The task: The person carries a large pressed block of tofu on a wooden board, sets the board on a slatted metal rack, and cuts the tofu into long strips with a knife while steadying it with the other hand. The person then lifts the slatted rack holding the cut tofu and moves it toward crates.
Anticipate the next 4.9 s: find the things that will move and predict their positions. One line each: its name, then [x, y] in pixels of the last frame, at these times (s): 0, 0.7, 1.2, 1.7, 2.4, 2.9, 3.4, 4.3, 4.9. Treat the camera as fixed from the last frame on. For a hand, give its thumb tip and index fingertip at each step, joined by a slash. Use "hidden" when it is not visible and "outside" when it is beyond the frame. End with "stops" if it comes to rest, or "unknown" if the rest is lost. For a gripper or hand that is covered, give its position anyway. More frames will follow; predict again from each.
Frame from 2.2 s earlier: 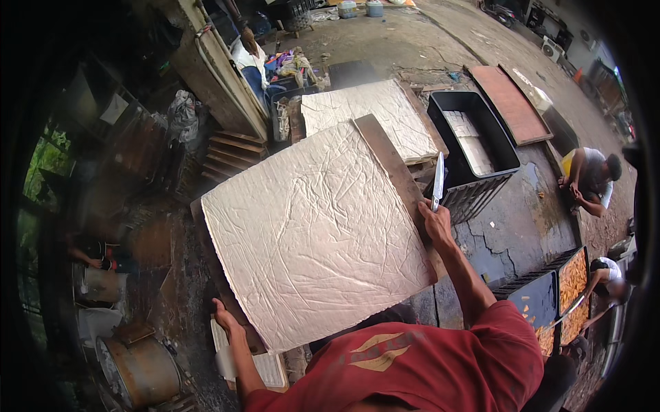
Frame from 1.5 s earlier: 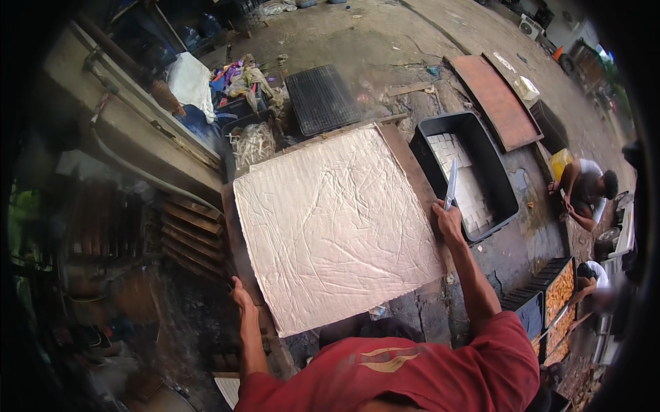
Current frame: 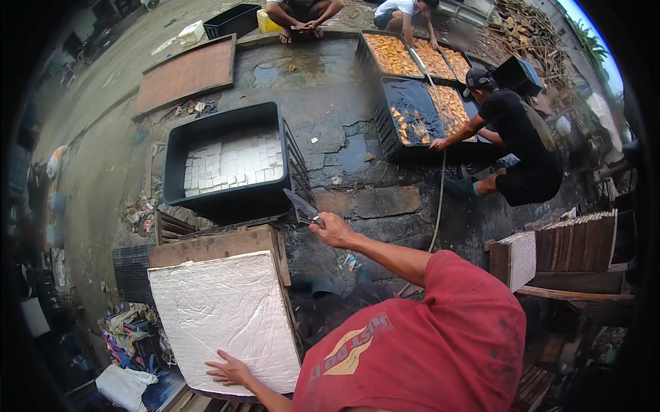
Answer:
knife: [306, 212] [457, 287] [388, 224] [415, 227] [438, 234] [384, 137] [358, 97] [219, 235] [189, 245]
slatted metal rack: [297, 165] [297, 165] [297, 165] [297, 165] [303, 171] [337, 142] [290, 236] [244, 335] [248, 330]
left hand: [219, 350]/[205, 363] [251, 352]/[232, 361] [243, 320]/[225, 335] [265, 202]/[238, 203] [302, 184]/[298, 189] [326, 185]/[312, 201] unknown
right hand: [309, 227]/[317, 225] [449, 296]/[449, 299] [391, 242]/[391, 239] [420, 241]/[422, 241] [435, 244]/[440, 249] [384, 141]/[382, 141] [354, 120]/[354, 133] [240, 253]/[237, 243] [187, 256]/[184, 250]

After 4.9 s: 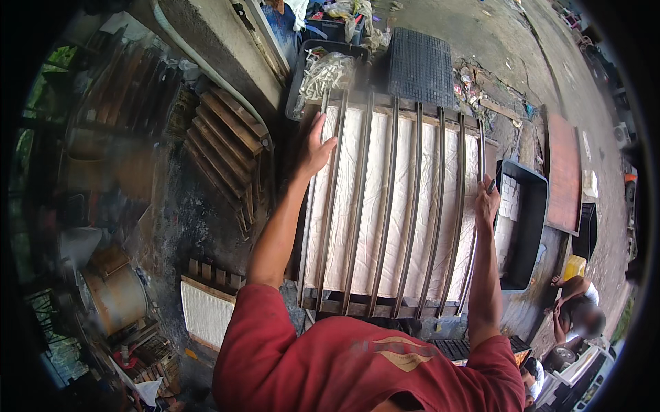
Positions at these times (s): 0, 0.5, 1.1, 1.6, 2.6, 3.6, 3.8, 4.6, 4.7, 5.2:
knife: [491, 185] [501, 237] [487, 294] [383, 308] [365, 213] [405, 242] [419, 117] [447, 134] [443, 195] [459, 132]
left hand: [335, 132]/[323, 109] [325, 237]/[308, 202] [289, 295]/[271, 277] [363, 283]/[373, 282] [348, 172]/[349, 149] unknown
right hand: [484, 178]/[485, 173] [485, 249]/[488, 235] [466, 302]/[467, 293] [379, 322]/[384, 298] [350, 204]/[352, 204] [389, 227]/[390, 225] [408, 114]/[411, 112] [432, 132]/[434, 130] [431, 185]/[432, 184] [451, 126]/[451, 123]

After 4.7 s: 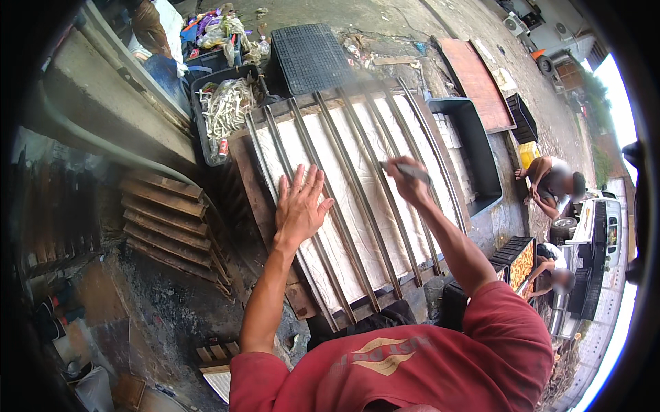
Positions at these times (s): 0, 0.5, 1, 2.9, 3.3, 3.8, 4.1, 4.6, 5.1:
knife: [405, 170] [389, 105] [449, 184] [495, 181] [460, 164] [446, 140] [452, 141] [436, 132] [436, 131]
slatted metal rack: [353, 199] [352, 201] [360, 195] [387, 138] [360, 215] [353, 201] [361, 205] [353, 207] [351, 204]
right hand: [390, 166]/[390, 165] [379, 103]/[378, 100] [436, 183]/[435, 181] [492, 176]/[488, 169] [454, 165]/[450, 159] [443, 149]/[441, 145] [447, 151]/[442, 140] [432, 144]/[427, 133] [434, 141]/[429, 133]

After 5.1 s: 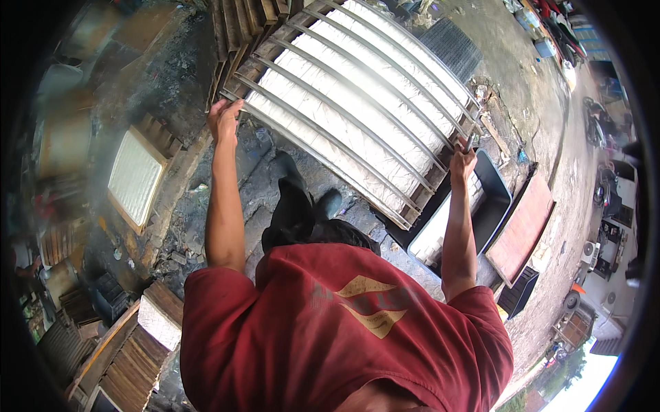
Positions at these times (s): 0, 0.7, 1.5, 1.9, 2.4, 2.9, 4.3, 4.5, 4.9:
knife: [468, 142] [301, 87] [446, 200] [312, 74] [451, 171] [352, 70] [406, 49] [358, 23] [477, 128]
slatted metal rack: [356, 105] [320, 78] [345, 88] [337, 79] [346, 78] [346, 72] [353, 61] [356, 65] [365, 62]
left hand: [241, 101]/[227, 100] [251, 114]/[242, 114] [306, 113]/[295, 86] [312, 124]/[302, 94] [304, 117]/[296, 90] [330, 110]/[323, 77] [325, 113]/[319, 81] [330, 116]/[325, 85] [321, 109]/[315, 79]
right hand: [458, 145]/[461, 139] [289, 88]/[286, 82] [426, 199]/[426, 198] [293, 73]/[286, 67] [436, 172]/[437, 171] [335, 70]/[330, 66] [383, 46]/[382, 44] [344, 22]/[341, 20] [462, 124]/[462, 123]

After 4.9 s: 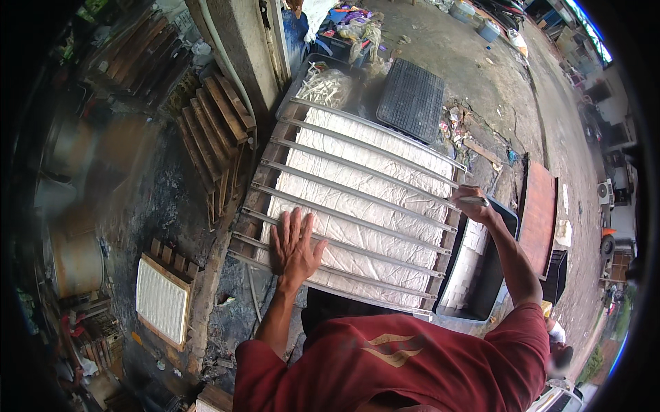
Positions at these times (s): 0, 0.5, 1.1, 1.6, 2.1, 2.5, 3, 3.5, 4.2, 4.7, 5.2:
knife: [469, 200] [338, 114] [459, 165] [459, 217] [495, 327] [444, 396] [429, 381] [387, 316] [276, 265] [314, 322] [333, 325]
slatted metal rack: [353, 208] [351, 204] [355, 205] [357, 201] [437, 260] [456, 333] [423, 314] [410, 309] stops
small triangular tofu piece: hidden hidden hidden hidden hidden hidden hidden hidden hidden [269, 263] [245, 232]
left hand: [324, 242]/[309, 214] [329, 246]/[315, 217] [314, 236]/[302, 210] [260, 172]/[248, 167] [396, 255]/[395, 256] [449, 336]/[447, 330] [424, 318]/[426, 309] [311, 301]/[310, 295] [271, 272]/[268, 257] [269, 266]/[267, 249] [233, 231]/[238, 228]
right hand: [454, 202]/[454, 200] [319, 120]/[316, 118] [456, 170]/[455, 168] [454, 217]/[458, 213] [495, 320]/[497, 314] [446, 392]/[442, 389] [420, 392]/[423, 383] [381, 343]/[387, 329] [288, 296]/[287, 273] [327, 345]/[324, 327] [343, 347]/[343, 330]

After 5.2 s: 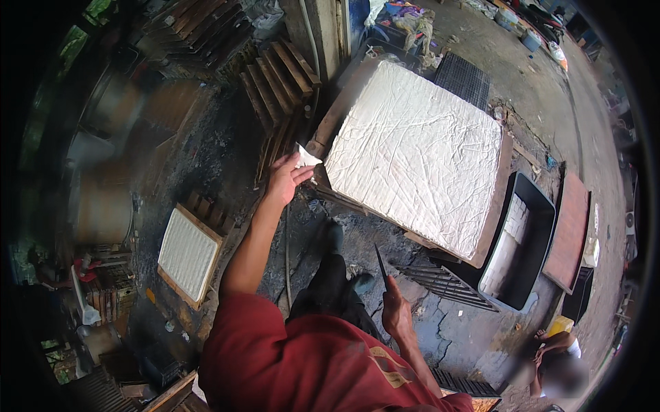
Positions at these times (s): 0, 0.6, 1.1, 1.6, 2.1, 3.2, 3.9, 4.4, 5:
knife: [382, 268] [366, 205] [348, 159] [359, 197] [388, 197] [385, 217] [373, 126] [386, 163] [405, 234]
left hand: [296, 154]/[300, 154] [340, 124]/[339, 110] [337, 177]/[340, 157] [347, 204]/[357, 181] [350, 191]/[350, 157] [370, 210]/[382, 184] [364, 142]/[357, 116] [361, 145]/[359, 128] [390, 224]/[403, 200]
right hand: [389, 295]/[392, 276] [373, 244]/[376, 219] [356, 190]/[357, 167] [368, 230]/[368, 204] [393, 239]/[400, 209] [394, 247]/[394, 222] [383, 161]/[384, 134] [394, 193]/[393, 166] [415, 270]/[415, 246]

